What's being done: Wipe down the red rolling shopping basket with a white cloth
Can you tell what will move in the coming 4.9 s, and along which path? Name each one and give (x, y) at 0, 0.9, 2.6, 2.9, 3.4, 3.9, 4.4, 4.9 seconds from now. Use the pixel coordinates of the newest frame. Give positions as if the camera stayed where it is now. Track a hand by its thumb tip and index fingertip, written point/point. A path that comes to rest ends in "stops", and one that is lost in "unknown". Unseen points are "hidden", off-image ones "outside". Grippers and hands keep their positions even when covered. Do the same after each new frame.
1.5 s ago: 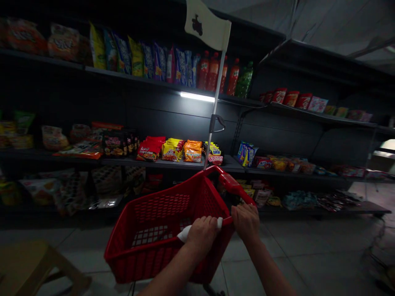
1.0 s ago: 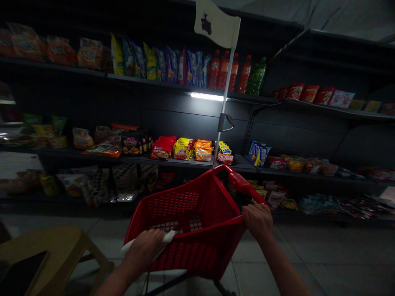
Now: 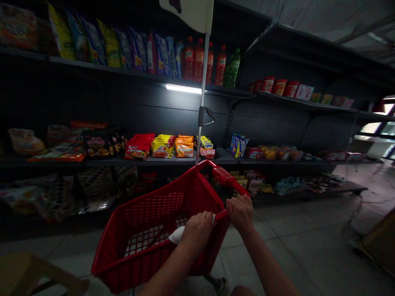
red rolling shopping basket: (164, 229) (168, 227) (176, 223) (174, 222) (178, 222) (176, 222) (177, 226) (177, 228)
white cloth: (180, 233) (122, 259) (148, 251) (209, 223) (149, 253) (173, 240) (201, 231) (114, 277)
left hand: (213, 222)/(212, 220) (119, 265)/(128, 258) (146, 251)/(149, 252) (201, 224)/(201, 224) (144, 257)/(140, 256) (173, 245)/(167, 243) (198, 237)/(192, 235) (111, 281)/(110, 280)

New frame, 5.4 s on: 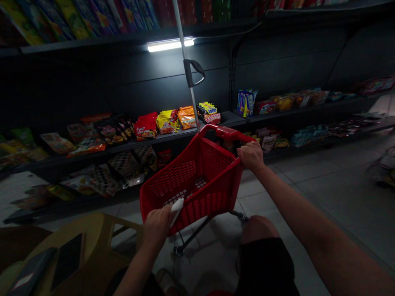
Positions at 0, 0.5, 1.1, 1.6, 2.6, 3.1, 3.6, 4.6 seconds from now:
red rolling shopping basket: (193, 183) (185, 188) (189, 189) (185, 188) (187, 182) (189, 179) (190, 179) (193, 175)
white cloth: (177, 209) (207, 180) (233, 186) (207, 192) (214, 181) (203, 198) (197, 202) (184, 209)
left hand: (174, 212)/(174, 208) (204, 179)/(207, 180) (173, 202)/(178, 208) (178, 206)/(181, 212) (177, 203)/(178, 212) (174, 202)/(179, 213) (178, 201)/(180, 212) (185, 199)/(184, 210)
right hand: (238, 150)/(241, 157) (230, 165)/(225, 155) (236, 178)/(242, 168) (214, 199)/(204, 191) (218, 187)/(211, 181) (202, 200)/(199, 189) unknown

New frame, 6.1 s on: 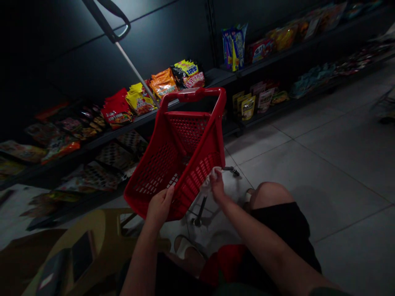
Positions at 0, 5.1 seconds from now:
red rolling shopping basket: (180, 158) (171, 167)
left hand: (172, 186)/(175, 198) (169, 195)/(178, 197)

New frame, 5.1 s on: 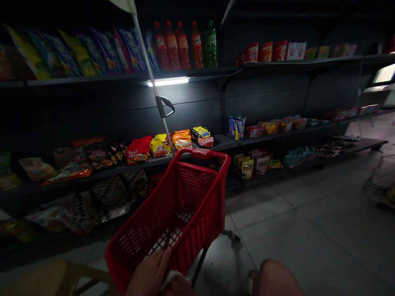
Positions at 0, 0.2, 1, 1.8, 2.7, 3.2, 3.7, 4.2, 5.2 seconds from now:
red rolling shopping basket: (174, 215) (175, 217) (176, 218) (176, 211) (178, 206) (177, 208) (177, 214) (168, 217) (167, 211)
white cloth: hidden (187, 247) (219, 224) (204, 234) (209, 223) (211, 217) (218, 204) (215, 201) (207, 214)
left hand: (165, 251)/(172, 258) (165, 250)/(170, 258) (166, 249)/(167, 262) (168, 242)/(168, 253) (170, 238)/(168, 251) (168, 242)/(168, 254) (164, 252)/(166, 260) (151, 253)/(153, 260) (186, 204)/(187, 202)

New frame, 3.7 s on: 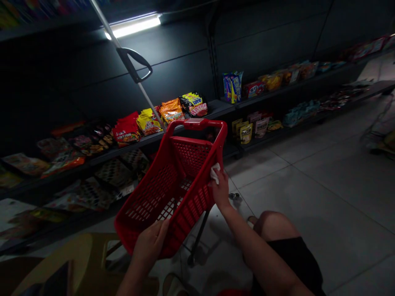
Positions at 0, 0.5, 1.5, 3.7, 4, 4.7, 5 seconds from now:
red rolling shopping basket: (174, 187) (167, 191) (163, 187) (160, 191) (150, 197) (143, 210) (144, 208)
white cloth: (215, 173) (211, 171) (205, 183) (211, 196) (207, 181) (222, 147) (187, 190)
left hand: (166, 221)/(170, 225) (154, 223)/(159, 227) (181, 177)/(183, 176) (174, 186)/(174, 186) (174, 187)/(177, 188) (171, 201)/(175, 201) (158, 207)/(161, 214)
right hand: (212, 182)/(211, 172) (212, 173)/(210, 163) (207, 185)/(204, 175) (208, 195)/(210, 189) (207, 186)/(208, 174) (226, 148)/(217, 142) (204, 190)/(184, 189)

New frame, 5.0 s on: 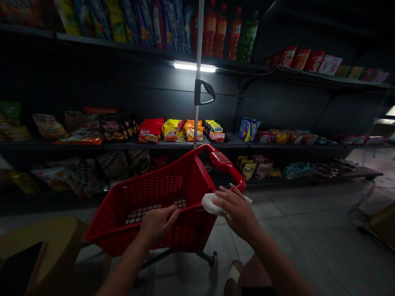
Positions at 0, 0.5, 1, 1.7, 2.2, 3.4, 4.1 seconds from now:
red rolling shopping basket: (164, 207) (160, 220) (156, 220) (154, 212) (157, 207) (159, 212) (156, 214)
white cloth: (214, 203) (233, 192) (212, 186) (201, 197) hidden (201, 207) (209, 214)
left hand: (177, 211)/(174, 219) (154, 229)/(144, 247) (150, 224)/(146, 240) (193, 205)/(201, 188) unknown
right hand: (227, 208)/(213, 201) (239, 188)/(226, 186) (220, 181)/(207, 180) (224, 196)/(213, 185) (226, 201)/(216, 205) (228, 198)/(220, 203) (229, 201)/(221, 207)

